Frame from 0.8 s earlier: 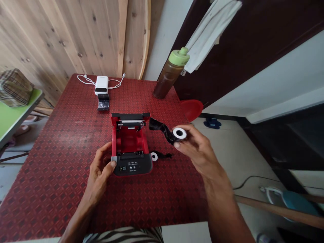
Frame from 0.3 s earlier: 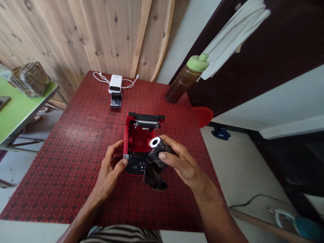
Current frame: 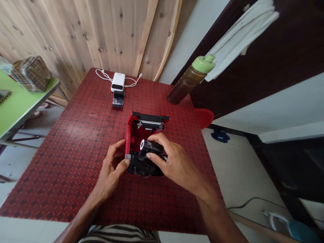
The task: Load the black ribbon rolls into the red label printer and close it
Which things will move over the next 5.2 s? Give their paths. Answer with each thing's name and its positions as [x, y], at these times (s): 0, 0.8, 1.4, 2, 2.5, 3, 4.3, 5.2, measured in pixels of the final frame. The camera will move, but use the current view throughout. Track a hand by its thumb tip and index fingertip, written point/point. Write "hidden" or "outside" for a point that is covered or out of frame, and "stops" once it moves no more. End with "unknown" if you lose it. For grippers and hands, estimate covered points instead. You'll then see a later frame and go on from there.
black ribbon roll with white core: [151, 147] [139, 143] [140, 142] [143, 144] hidden hidden [144, 148] hidden
left hand: [129, 156]/[127, 142] [129, 156]/[127, 142] [130, 156]/[127, 142] [128, 122]/[129, 117] [134, 142]/[125, 131] [134, 145]/[129, 133] [131, 153]/[127, 137] [129, 156]/[127, 138]
right hand: [149, 153]/[147, 143] [144, 143]/[140, 143] [151, 148]/[136, 146] [152, 159]/[144, 162] [155, 163]/[146, 162] [154, 162]/[145, 158] [155, 177]/[166, 163] [141, 137]/[134, 137]

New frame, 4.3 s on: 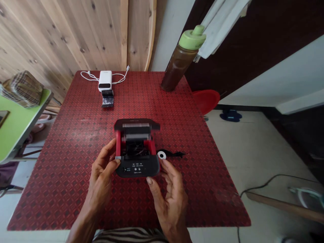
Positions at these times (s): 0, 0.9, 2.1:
black ribbon roll with white core: [135, 147] hidden [162, 123]
right hand: [151, 176]/[161, 160] [133, 136]/[127, 136] [158, 127]/[161, 124]

